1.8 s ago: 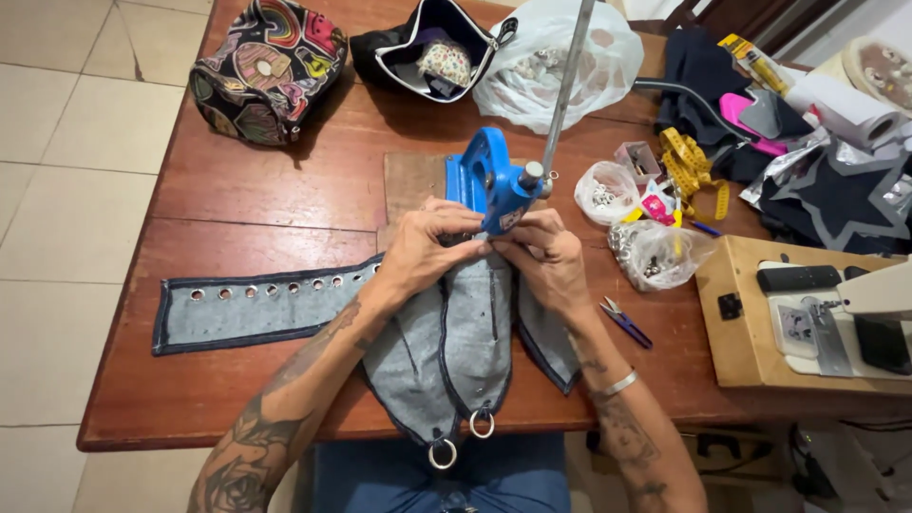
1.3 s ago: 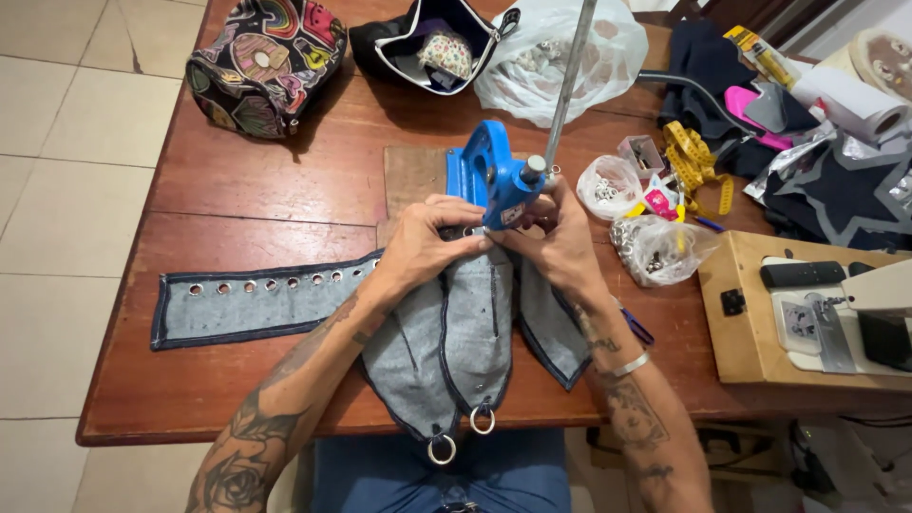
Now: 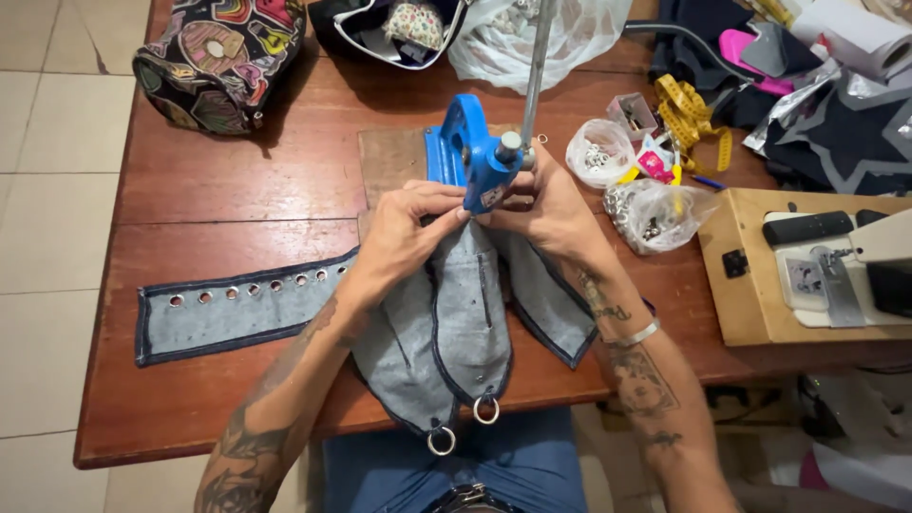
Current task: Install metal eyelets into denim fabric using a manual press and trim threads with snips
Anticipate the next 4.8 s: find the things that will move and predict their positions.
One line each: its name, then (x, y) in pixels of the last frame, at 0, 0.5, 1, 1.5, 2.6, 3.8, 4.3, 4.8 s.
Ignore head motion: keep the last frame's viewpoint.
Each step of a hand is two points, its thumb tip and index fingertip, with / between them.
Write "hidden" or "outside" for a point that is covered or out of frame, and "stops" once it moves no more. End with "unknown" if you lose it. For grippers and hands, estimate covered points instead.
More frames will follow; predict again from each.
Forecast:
denim garment piece with eyelets and rings: (420, 296) (424, 302) (422, 298) (418, 294) (407, 272) stops
blue manual eyelet press with lever: (477, 154) (477, 154) (477, 154) (454, 157) (461, 154) (477, 156) (471, 139) (475, 160)
left hand: (466, 212)/(478, 200) (474, 221)/(481, 202) (472, 221)/(475, 207) (470, 222)/(474, 205) (441, 170)/(440, 183) (449, 162)/(468, 176) (447, 165)/(455, 180) (444, 162)/(457, 179)
right hand: (469, 221)/(494, 163) (473, 223)/(491, 164) (561, 81)/(577, 46) outside/(687, 28) (566, 356)/(575, 397) unknown

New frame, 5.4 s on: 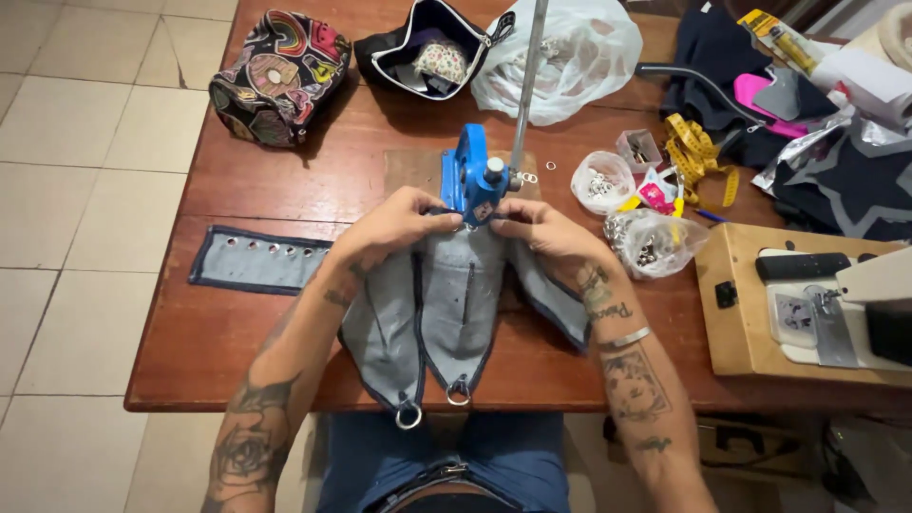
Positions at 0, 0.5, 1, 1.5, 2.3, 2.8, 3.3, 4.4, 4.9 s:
denim garment piece with eyelets and rings: (420, 278) (425, 302) (433, 349) (433, 351) (435, 351) (433, 354) (430, 354) (419, 353) (424, 327)
left hand: (462, 217)/(456, 224) (458, 256)/(454, 261) (466, 313)/(470, 313) (470, 310)/(471, 307) (472, 314)/(476, 316) (472, 324)/(469, 322) (469, 313)/(472, 324) (454, 338)/(453, 332) (475, 288)/(468, 303)
right hand: (479, 224)/(481, 219) (490, 269)/(495, 256) (497, 309)/(496, 295) (472, 318)/(475, 311) (475, 319)/(481, 300) (491, 315)/(486, 303) (488, 309)/(488, 293) (493, 312)/(494, 314) (533, 286)/(536, 275)

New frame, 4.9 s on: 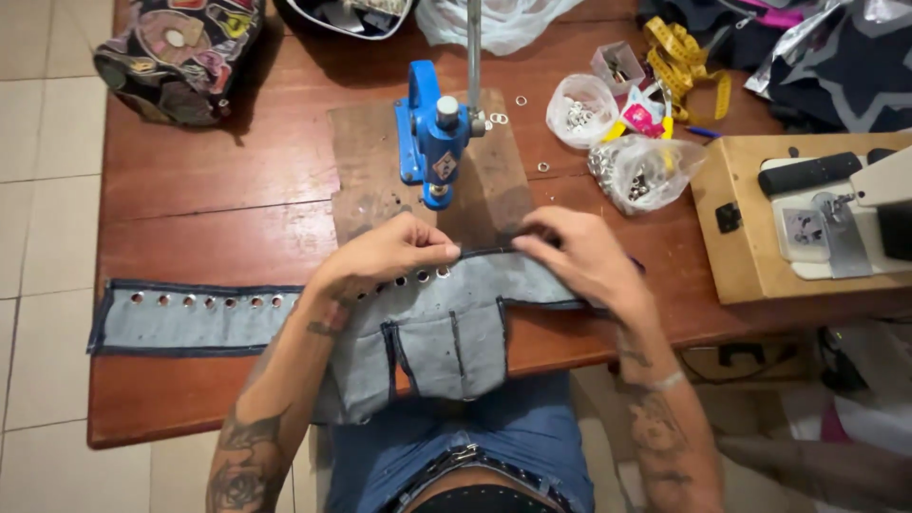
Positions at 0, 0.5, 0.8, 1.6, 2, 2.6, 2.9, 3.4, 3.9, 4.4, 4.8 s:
blue-handled thread snips: (636, 265) (623, 258) (624, 243) (493, 270) (472, 266) (467, 263) (462, 265) (491, 281) (468, 277) (464, 273) (461, 274)
left hand: (455, 257)/(449, 275) (459, 258)/(456, 274) (458, 272)/(469, 262) (455, 268)/(463, 248) (457, 270)/(462, 250) (460, 267)/(453, 246) (460, 268)/(456, 246) stops
right hand: (518, 245)/(520, 231) (618, 254)/(628, 244) (641, 259)/(632, 241) (503, 296)/(512, 279) (485, 293)/(499, 277) (476, 289)/(508, 291) (474, 288)/(503, 292) (493, 302)/(508, 286) (482, 299)/(494, 287) stops

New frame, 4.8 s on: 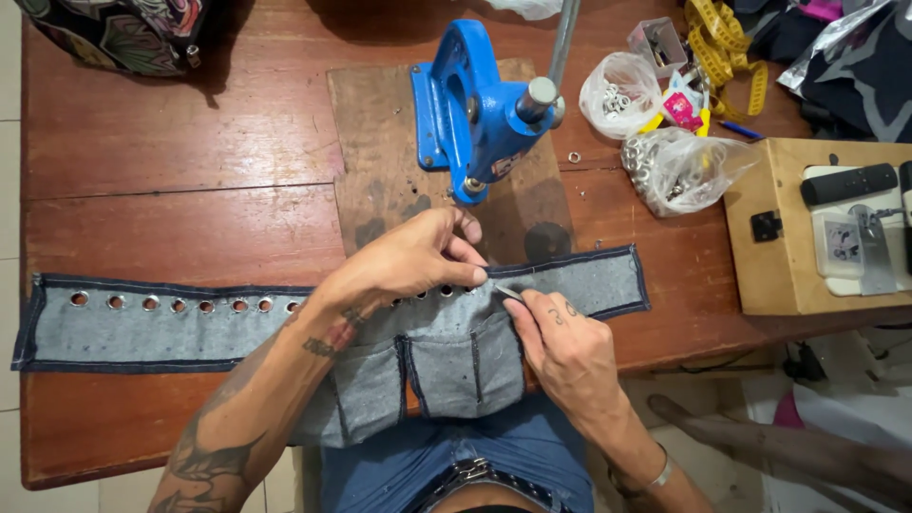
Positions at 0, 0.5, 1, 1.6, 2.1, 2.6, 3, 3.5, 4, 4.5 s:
denim garment piece with eyelets and rings: (402, 321) (400, 321) (399, 319) (399, 319) (399, 317) (400, 319) (401, 317) (400, 318) (421, 328) (436, 332)
blue-handled thread snips: (513, 295) (513, 295) (508, 293) (531, 308) (512, 295) (520, 299) (511, 291) (630, 279) (609, 287) (674, 265)
left hand: (484, 277)/(478, 244) (485, 281)/(484, 245) (485, 280)/(483, 243) (482, 272)/(472, 241) (486, 279)/(479, 242) (484, 280)/(479, 243) (483, 278)/(476, 240) (486, 287)/(476, 244) (498, 294)/(497, 249) (465, 304)/(467, 267)
right hand: (509, 306)/(519, 296) (501, 304)/(516, 289) (493, 301)/(508, 289) (519, 317)/(531, 302) (505, 307)/(519, 294) (507, 299)/(515, 301) (506, 302)/(518, 298) (609, 278)/(624, 265) (585, 288)/(610, 273) (682, 245)/(693, 239)

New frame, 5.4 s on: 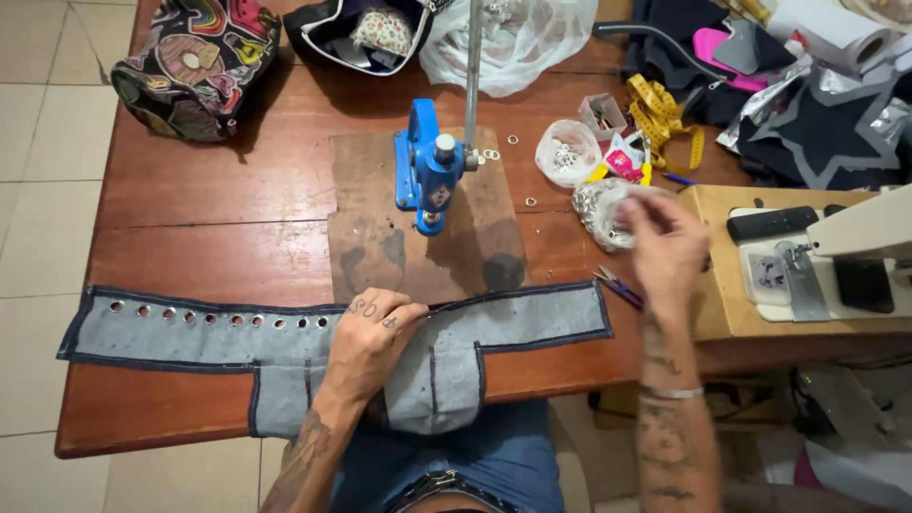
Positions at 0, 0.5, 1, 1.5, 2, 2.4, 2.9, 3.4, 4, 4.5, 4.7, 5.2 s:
denim garment piece with eyelets and rings: (392, 349) (387, 350) (385, 350) (372, 307) (371, 280) (372, 276) (372, 277) (372, 285) (376, 294) stops
left hand: (423, 313)/(427, 307) (421, 313)/(422, 308) (414, 311)/(414, 298) (415, 245)/(405, 245) (408, 209)/(402, 212) (403, 208)/(399, 216) (408, 209)/(403, 210) (408, 208)/(403, 172) (429, 223)/(426, 198) stops
right hand: (618, 208)/(623, 193) (425, 214)/(439, 197) (441, 290)/(438, 269) (432, 237)/(431, 238) (420, 193)/(421, 210) (424, 195)/(430, 207) (429, 197)/(431, 203) (431, 201)/(433, 199) (431, 196)/(429, 202) (431, 199)/(431, 203) (430, 198)/(430, 202) (440, 205)/(434, 207)

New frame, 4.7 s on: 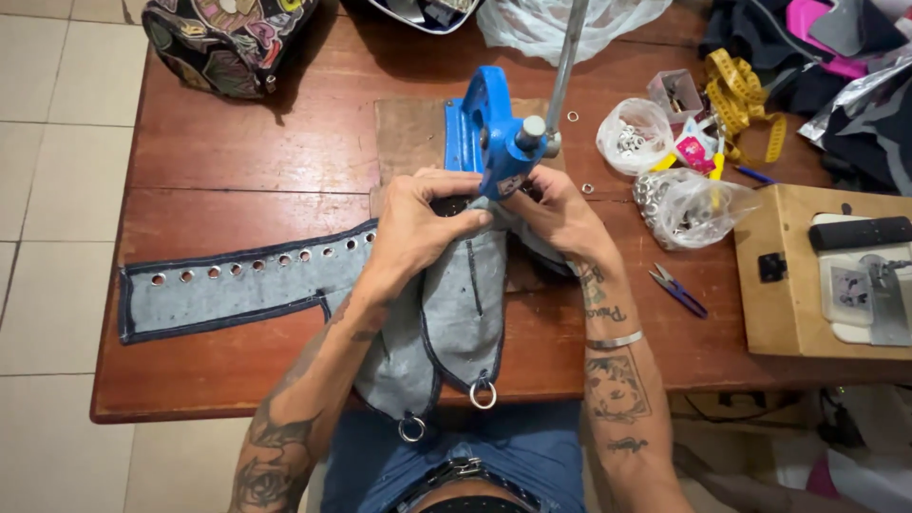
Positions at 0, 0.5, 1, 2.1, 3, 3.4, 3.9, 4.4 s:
right hand: (490, 185)/(489, 188) (498, 192)/(491, 194) (497, 191)/(491, 191) (563, 141)/(567, 131) (505, 203)/(506, 196) (493, 207)/(496, 192) (493, 209)/(498, 194) (496, 198)/(503, 198)

